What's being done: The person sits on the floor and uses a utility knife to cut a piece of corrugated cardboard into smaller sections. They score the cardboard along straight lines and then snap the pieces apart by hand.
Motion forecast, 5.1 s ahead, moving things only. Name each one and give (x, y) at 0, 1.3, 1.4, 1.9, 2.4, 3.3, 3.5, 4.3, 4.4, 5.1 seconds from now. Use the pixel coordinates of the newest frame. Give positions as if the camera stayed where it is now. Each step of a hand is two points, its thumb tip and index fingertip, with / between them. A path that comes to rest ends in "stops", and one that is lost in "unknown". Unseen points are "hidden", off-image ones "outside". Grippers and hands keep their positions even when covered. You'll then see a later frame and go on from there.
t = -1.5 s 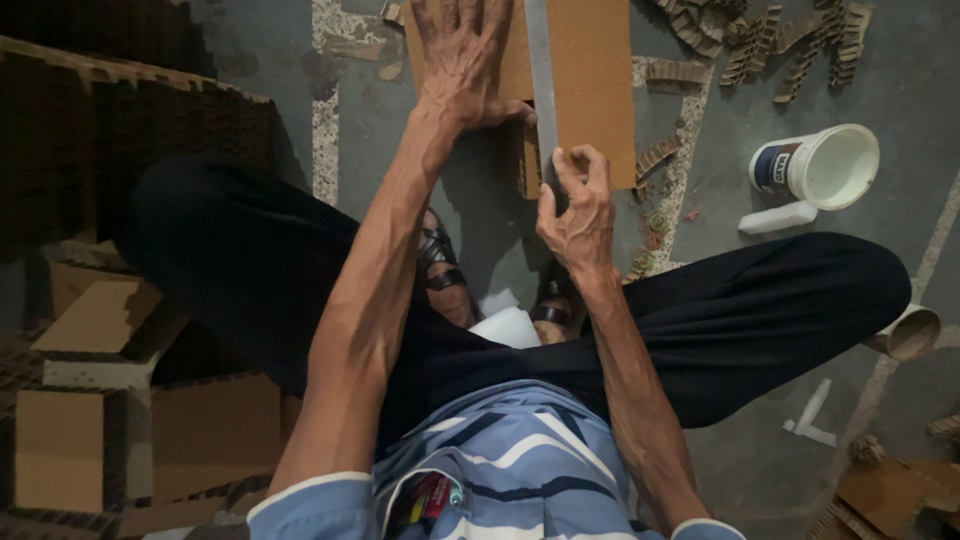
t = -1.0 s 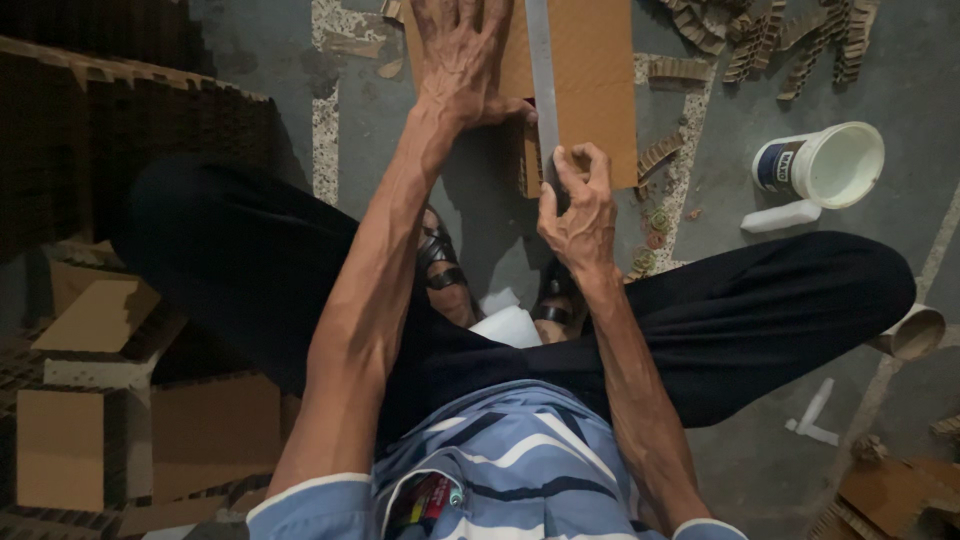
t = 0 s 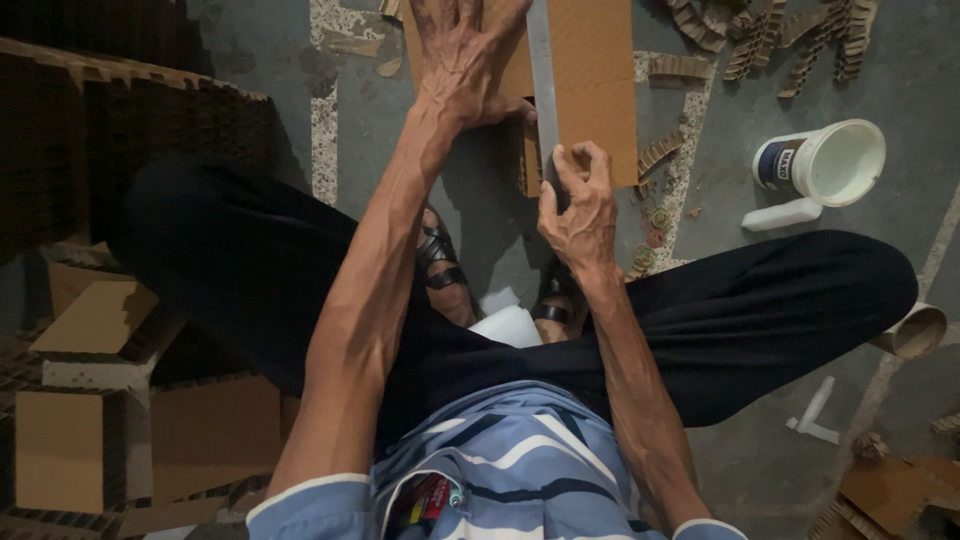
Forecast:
steel ruler: (543, 72) (544, 76) (544, 76) (543, 75) (552, 79) (542, 74) (541, 74) (540, 82) (540, 83) (537, 94)
black and blue utility knife: hidden hidden hidden hidden hidden (671, 66) (716, 28) (558, 39) (557, 40) (554, 47)
left hand: (532, 122)/outside (526, 117)/outside (527, 118)/outside (531, 122)/outside (533, 130)/outside (534, 136)/outside (533, 137)/outside (530, 103)/outside (530, 105)/outside (530, 135)/(525, 5)
right hand: (548, 187)/(559, 146) (549, 195)/(560, 147) (548, 195)/(560, 146) (548, 195)/(559, 147) (570, 173)/(578, 137) (673, 76)/(670, 68) (697, 56)/outside (556, 30)/outside (554, 31)/outside (551, 33)/(546, 14)

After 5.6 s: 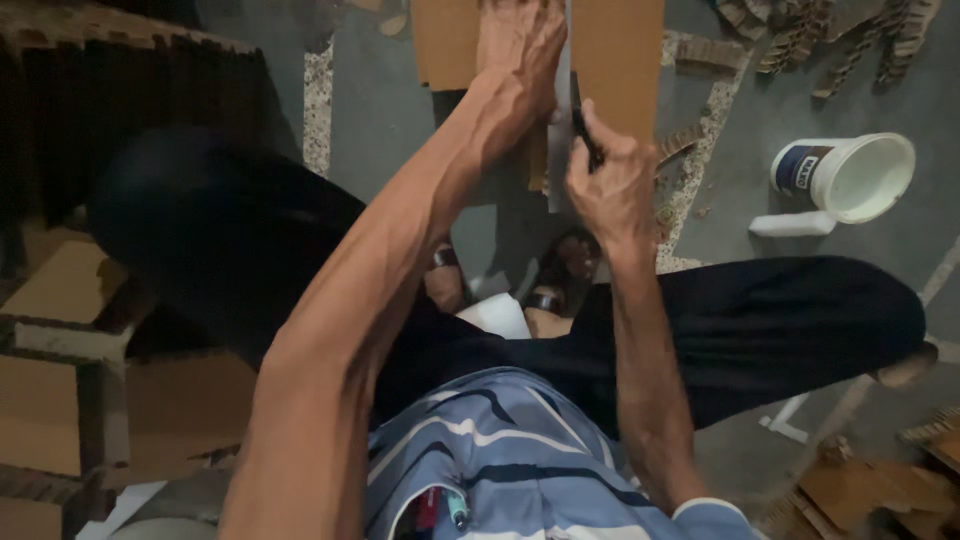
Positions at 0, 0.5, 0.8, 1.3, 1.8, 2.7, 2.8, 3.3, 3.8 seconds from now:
steel ruler: (564, 78) (564, 75) (566, 72) (574, 70) (569, 75) (631, 26) outside stops
black and blue utility knife: (585, 138) (587, 214) (587, 235) (594, 261) (602, 213) (619, 98) (607, 47) (593, 21) (591, 14)
left hand: (552, 114)/(554, 11) (555, 119)/(548, 16) (554, 120)/(546, 18) (555, 117)/(544, 20) (552, 117)/outside (532, 104)/outside stops
right hand: (582, 139)/(590, 99) (581, 211)/(589, 172) (581, 229)/(588, 193) (586, 261)/(594, 227) (568, 202)/(580, 216) (615, 112)/(639, 64) (604, 55)/(625, 8) (592, 17)/outside (592, 15)/outside

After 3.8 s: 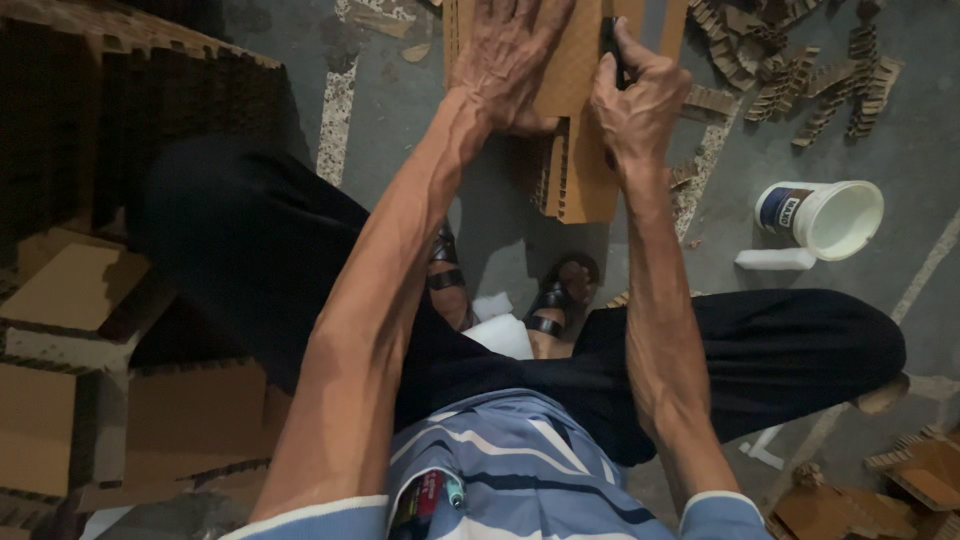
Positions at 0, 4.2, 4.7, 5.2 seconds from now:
black and blue utility knife: (612, 54) (587, 255) (580, 254) (600, 300)
right hand: (613, 55)/(623, 20) (588, 247)/(596, 213) (576, 251)/(587, 221) (588, 284)/(601, 251)

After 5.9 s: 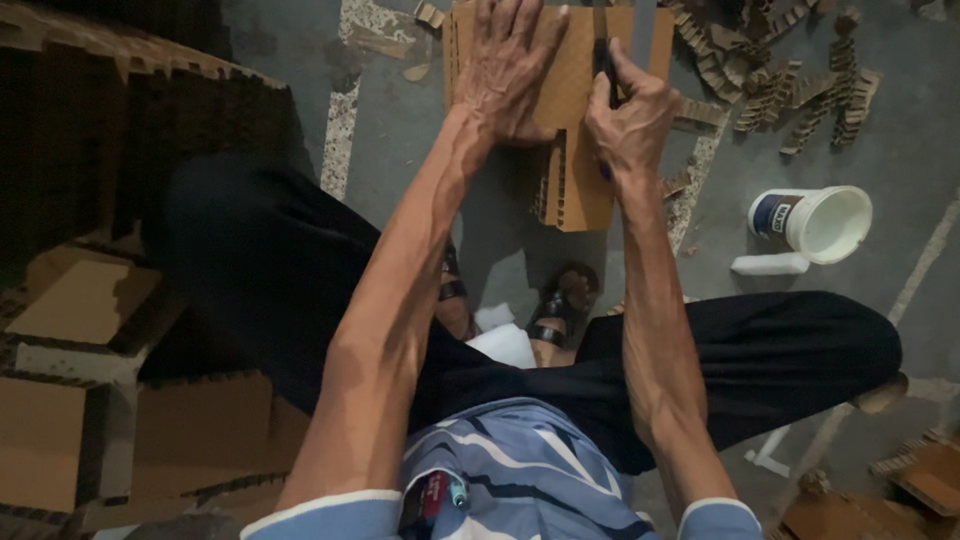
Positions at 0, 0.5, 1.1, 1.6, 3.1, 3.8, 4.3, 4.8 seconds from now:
black and blue utility knife: (605, 72) (617, 59) (604, 140) (595, 232) (585, 86) (585, 78) (588, 64) (580, 105)
left hand: (552, 133)/(559, 2) (542, 102)/outside (552, 116)/outside (553, 135)/(563, 2) (548, 123)/outside (553, 138)/outside (529, 109)/(554, 5) (525, 134)/outside
right hand: (608, 74)/(619, 42) (611, 61)/(619, 30) (603, 139)/(604, 125) (602, 239)/(600, 212) (585, 83)/(602, 44) (585, 75)/(596, 39) (578, 64)/(600, 48) (586, 112)/(586, 89)

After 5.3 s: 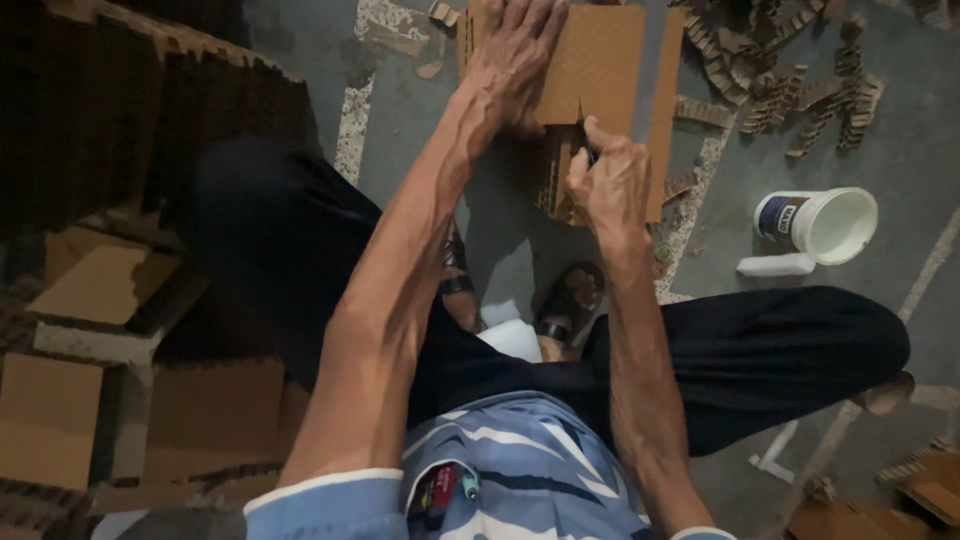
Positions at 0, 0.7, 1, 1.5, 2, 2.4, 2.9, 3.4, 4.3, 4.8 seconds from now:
steel ruler: (643, 108) (643, 108) (672, 130) (692, 123) (663, 91) (663, 91) (663, 91) (663, 91) (667, 103) (643, 99)
black and blue utility knife: (588, 150) (579, 219) (650, 241) (669, 253) (650, 219) (610, 98) (601, 94) (597, 103) (624, 193) (636, 171)
L-shaped cardboard piece: (573, 96) (573, 96) (579, 96) (592, 82) (572, 113) (572, 113) (572, 113) (572, 113) (572, 113) (587, 114)
left hand: (533, 133)/outside (528, 130)/outside (528, 129)/outside (568, 147)/(531, 11) (562, 258)/(503, 144) (558, 260)/(526, 144) (558, 259)/(553, 147) (557, 262)/(554, 148) (561, 249)/(553, 144) (578, 153)/(591, 34)
right hand: (587, 155)/(592, 126) (581, 228)/(592, 195) (630, 230)/(640, 227) (641, 227)/(654, 218) (629, 197)/(651, 186) (608, 94)/(628, 57) (601, 93)/(615, 60) (595, 112)/(600, 92) (622, 203)/(634, 182) (615, 162)/(630, 145)

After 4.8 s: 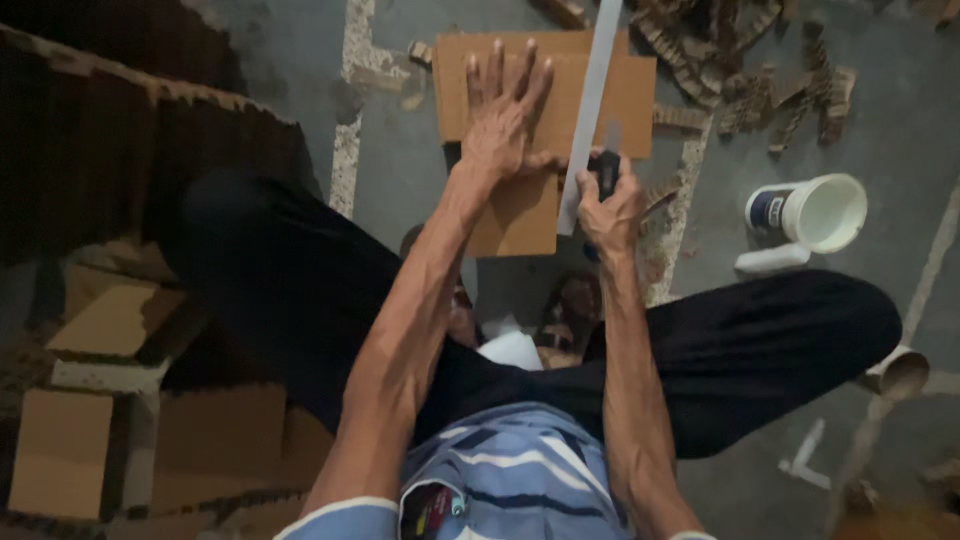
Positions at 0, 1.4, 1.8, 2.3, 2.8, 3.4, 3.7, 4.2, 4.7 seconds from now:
steel ruler: (590, 108) (564, 120) (564, 119) (561, 114) (566, 114) (562, 111) (562, 114) (564, 117) (612, 91)
black and blue utility knife: (606, 177) (590, 192) (587, 188) (585, 186) (591, 121) (582, 95) (577, 94) (589, 223) (633, 196)
left hand: (550, 166)/(547, 57) (553, 173)/(546, 60) (554, 172)/(561, 70) (547, 169)/(557, 66) (557, 156)/(564, 62) (550, 160)/(564, 66) (552, 152)/(563, 66) (549, 169)/(563, 67) (546, 250)/(551, 135)
right hand: (584, 170)/(597, 154) (572, 187)/(575, 160) (571, 187)/(574, 159) (569, 184)/(572, 155) (589, 122)/(607, 88) (580, 90)/(585, 66) (578, 96)/(581, 68) (580, 214)/(591, 188) (610, 186)/(635, 167)

